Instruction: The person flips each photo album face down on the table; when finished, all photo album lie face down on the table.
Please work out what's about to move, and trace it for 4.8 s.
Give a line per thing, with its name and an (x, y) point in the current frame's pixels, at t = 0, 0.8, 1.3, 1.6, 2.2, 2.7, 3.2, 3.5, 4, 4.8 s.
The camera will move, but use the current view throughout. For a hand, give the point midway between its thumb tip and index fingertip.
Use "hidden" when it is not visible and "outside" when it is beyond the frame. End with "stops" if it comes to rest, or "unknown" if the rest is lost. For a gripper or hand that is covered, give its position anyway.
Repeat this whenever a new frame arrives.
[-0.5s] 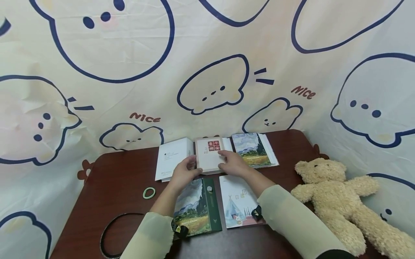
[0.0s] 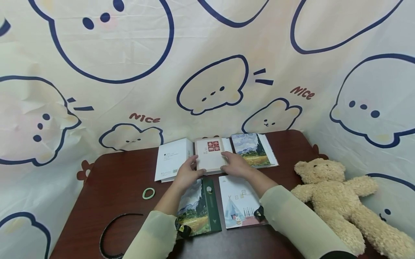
beige photo album with red characters: (212, 155) (212, 155) (211, 155) (210, 154) (206, 153) (203, 152) (202, 152) (200, 151) (197, 151) (195, 149)
left hand: (197, 162) (199, 162) (198, 160) (196, 159) (191, 156) (188, 154) (187, 152) stops
right hand: (217, 160) (218, 161) (217, 161) (215, 161) (210, 161) (207, 161) (204, 162) (202, 162) (198, 162) (195, 162)

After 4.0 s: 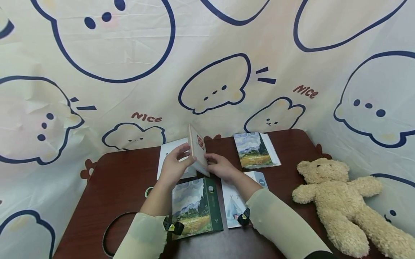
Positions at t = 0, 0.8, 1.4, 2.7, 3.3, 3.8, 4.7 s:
beige photo album with red characters: (199, 150) (196, 149) (198, 149) (208, 147) (214, 147) (216, 149) (216, 151)
left hand: (188, 150) (189, 149) (192, 152) (204, 159) (209, 162) (213, 165) (212, 166)
right hand: (200, 161) (197, 161) (199, 155) (210, 147) (221, 149) (227, 151) (229, 157)

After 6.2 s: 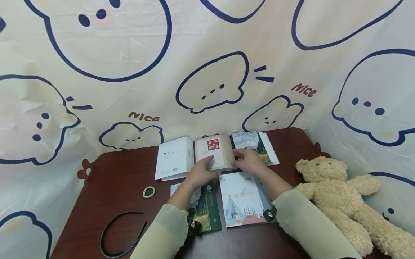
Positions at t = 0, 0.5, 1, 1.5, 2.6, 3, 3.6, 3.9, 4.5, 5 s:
green wheat-field landscape photo album: (254, 147) (254, 147) (254, 147) (251, 148) (250, 149) (248, 149) (246, 147) (245, 146) (243, 145) (241, 143)
left hand: (213, 164) (220, 159) (228, 158) (234, 157) (240, 158) (238, 158) (236, 156) (234, 155) (233, 152) (231, 149)
right hand: (229, 156) (235, 154) (245, 150) (250, 149) (253, 152) (251, 153) (250, 153) (249, 152) (247, 150) (244, 149)

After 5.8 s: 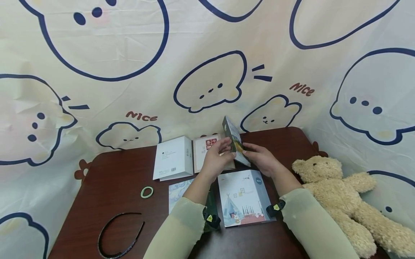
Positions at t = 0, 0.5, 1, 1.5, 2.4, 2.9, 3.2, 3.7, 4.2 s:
green wheat-field landscape photo album: (235, 141) (235, 140) (238, 139) (244, 139) (251, 139) (254, 140) (253, 142) (252, 144) (252, 146)
left hand: (229, 146) (231, 144) (235, 143) (242, 143) (250, 155) (251, 159) stops
right hand: (238, 148) (238, 146) (240, 142) (246, 140) (259, 137) (266, 138) (268, 140) (269, 145) (269, 150)

